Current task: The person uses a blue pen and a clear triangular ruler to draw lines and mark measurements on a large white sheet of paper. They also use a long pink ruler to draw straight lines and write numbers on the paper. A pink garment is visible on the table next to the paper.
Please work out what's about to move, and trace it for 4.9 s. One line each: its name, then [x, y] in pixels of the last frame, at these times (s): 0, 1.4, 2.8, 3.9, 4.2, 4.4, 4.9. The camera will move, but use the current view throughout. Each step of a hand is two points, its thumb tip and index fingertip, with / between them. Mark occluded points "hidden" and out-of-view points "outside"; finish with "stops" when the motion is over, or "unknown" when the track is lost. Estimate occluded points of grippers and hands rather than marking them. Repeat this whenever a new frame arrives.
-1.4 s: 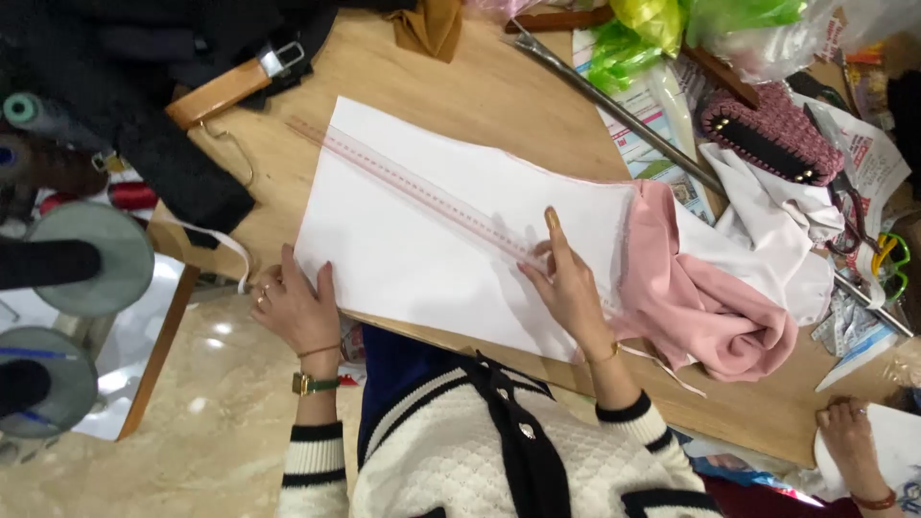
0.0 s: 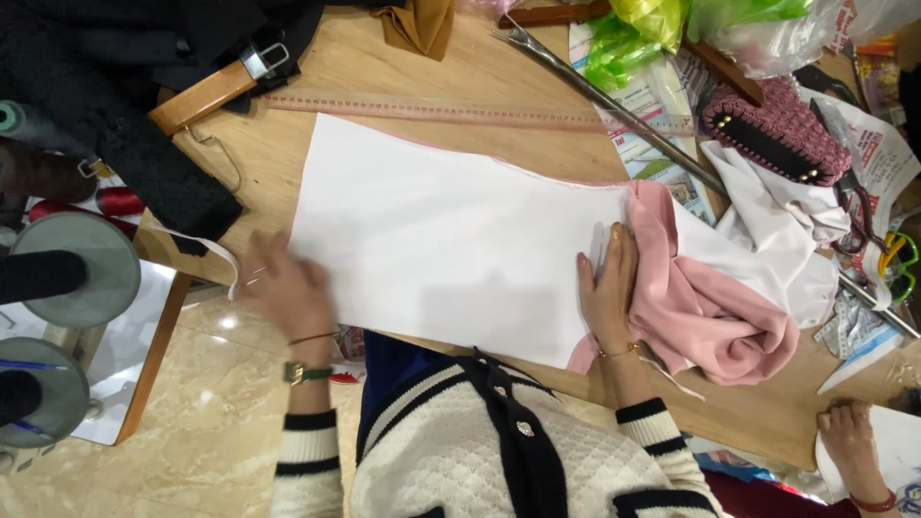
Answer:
blue pen: [26, 426] [26, 426] [39, 419] [460, 281] stops
left hand: [308, 271]/[284, 237] [447, 225]/[427, 186] [48, 432]/[47, 439] [413, 311]/[413, 303] [415, 311]/[417, 311] [415, 311]/[417, 319] [426, 316]/[423, 316]
right hand: [580, 256]/[615, 225] [600, 262]/[642, 228] [523, 258]/[536, 223] [458, 270]/[433, 260] [453, 276]/[436, 254] stops

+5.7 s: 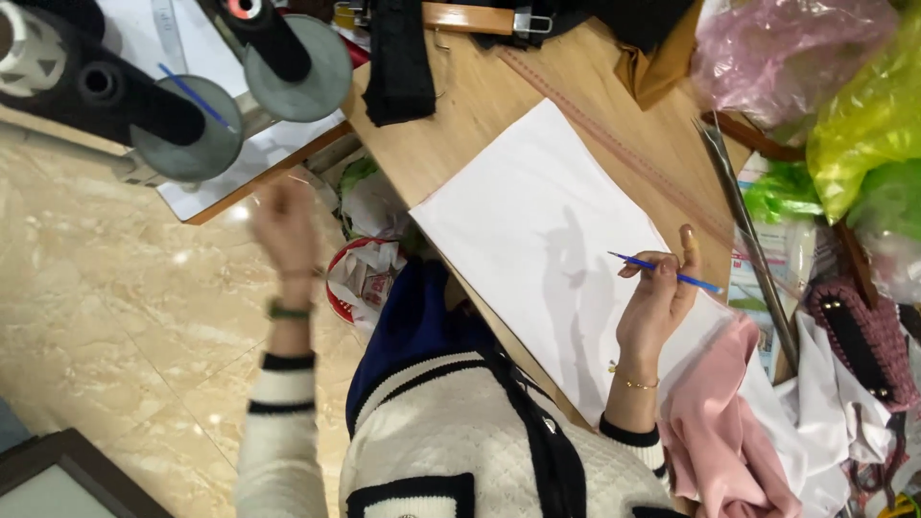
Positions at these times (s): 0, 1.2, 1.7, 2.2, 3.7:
blue pen: [666, 273] [639, 348] [659, 395] [644, 362] [819, 445]
large white sheet with pink edging: [558, 259] [558, 259] [558, 259] [571, 255] [593, 249]
left hand: [300, 184]/[301, 190] [493, 224]/[496, 199] [633, 264]/[656, 245] [620, 224]/[625, 216] [668, 389]/[688, 363]
right hand: [667, 264]/[688, 232] [637, 333]/[650, 309] [660, 380]/[682, 364] [645, 345]/[662, 338] [815, 427]/[845, 419]

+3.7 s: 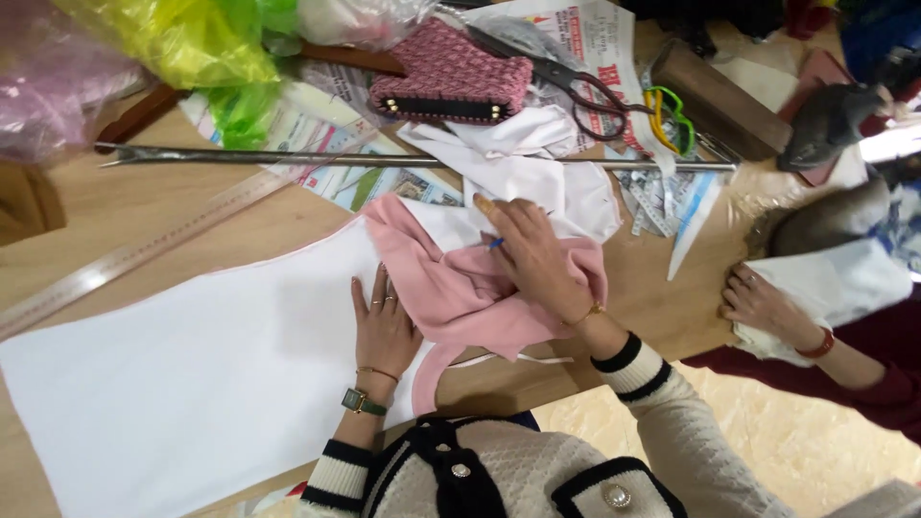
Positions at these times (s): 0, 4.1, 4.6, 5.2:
blue pen: [497, 243] hidden hidden [359, 277]
left hand: [426, 312]/[412, 275] [415, 286]/[397, 255] [424, 301]/[403, 269] [218, 480]/[174, 458]

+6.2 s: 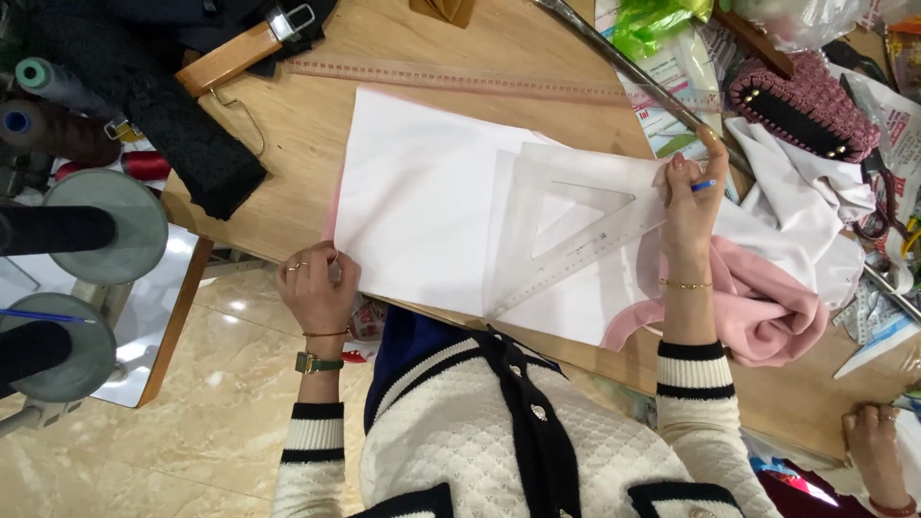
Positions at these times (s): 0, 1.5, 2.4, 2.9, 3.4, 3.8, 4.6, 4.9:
blue pen: [699, 187] [667, 199] [652, 195] [645, 178] [581, 189] [557, 267] [564, 266] [607, 201]
clear triangular ruler: [571, 216] [556, 222] [547, 218] [531, 213] [463, 218] [459, 214] [506, 216] [472, 204]
left hand: [335, 255]/[336, 257] [364, 91]/[359, 87] [436, 178]/[431, 134] [463, 231]/[439, 180] [432, 250]/[431, 241] [427, 250]/[432, 244] [469, 249]/[477, 257] [439, 243]/[452, 245]
right hand: [678, 155]/[702, 131] [642, 188]/[682, 160] [640, 184]/[677, 151] [628, 165]/[649, 134] [553, 192]/[595, 152] [539, 263]/[562, 228] [547, 266]/[574, 237] [583, 206]/[608, 183]

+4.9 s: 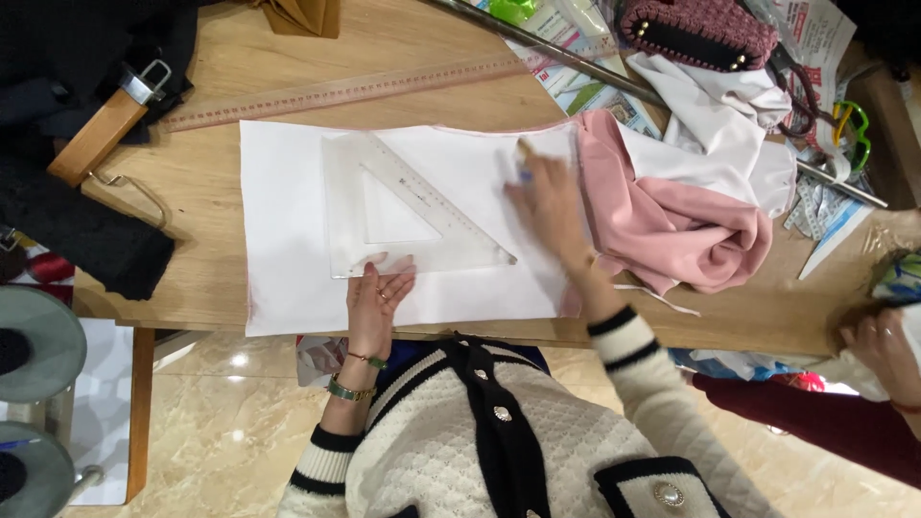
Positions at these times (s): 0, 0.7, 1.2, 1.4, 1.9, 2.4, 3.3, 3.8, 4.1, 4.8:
long pink ruler: [396, 83] [425, 69] [552, 64] [543, 105] [493, 130] [531, 72] [510, 83] stops
blue pen: [525, 176] [504, 126] [504, 126] [504, 126] [504, 126] [504, 126] [404, 218] [343, 252] [331, 258] [332, 252]
clear triangular ruler: [391, 216] [397, 212] [354, 57] [359, 50] [352, 238] [337, 268] [333, 271] [331, 275] [322, 273] [324, 267]
left hand: [368, 264]/[385, 261] [374, 255]/[394, 246] [358, 102]/[375, 92] [382, 87]/[389, 81] [311, 271]/[328, 265] [311, 319]/[325, 320] [249, 320]/[237, 332] [241, 330]/[235, 331] [274, 322]/[249, 330] [277, 319]/[256, 327]
right hand: [501, 188]/[518, 160] [504, 54]/outside [645, 83]/[693, 19] [646, 131]/[697, 72] [570, 168]/[614, 117] [586, 110]/[605, 61] [403, 221]/[389, 199] [348, 254]/[328, 230] [337, 257]/[318, 236] [335, 250]/[310, 228]

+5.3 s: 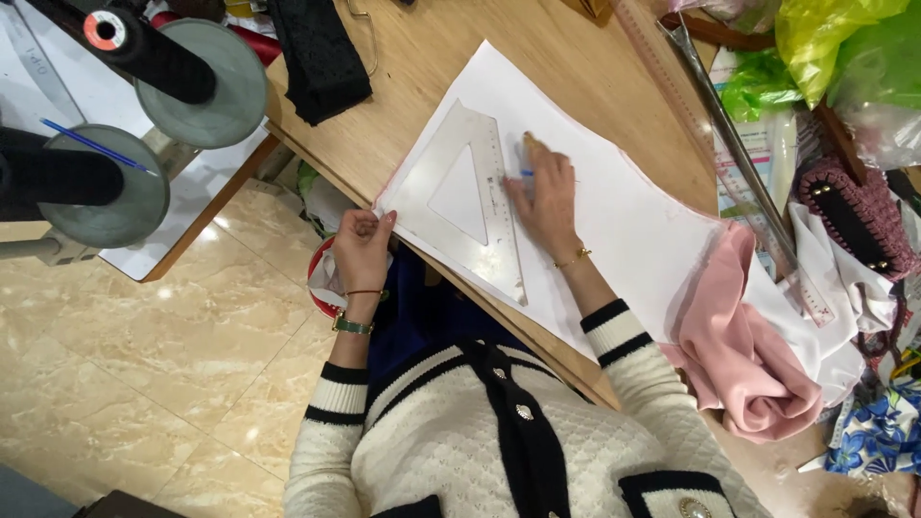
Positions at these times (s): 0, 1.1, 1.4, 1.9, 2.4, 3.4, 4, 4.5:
blue pen: [530, 173] [511, 165] [511, 165] [508, 171] [510, 172] [428, 131] [397, 146] [444, 83]
clear triangular ruler: [460, 199] [463, 173] [462, 175] [461, 175] [460, 174] stops
left hand: [391, 213]/[376, 220] [394, 205]/[385, 185] [392, 206]/[384, 186] [393, 207]/[381, 182] [399, 210]/[377, 181] [483, 225]/[448, 166] [484, 228]/[453, 175] [485, 227]/[446, 156]
right hand: [504, 174]/[519, 139] [496, 163]/[500, 129] [496, 163]/[499, 129] [495, 168]/[496, 139] [500, 165]/[499, 137] [424, 116]/[417, 133] [389, 144]/[381, 126] [439, 79]/[425, 65]

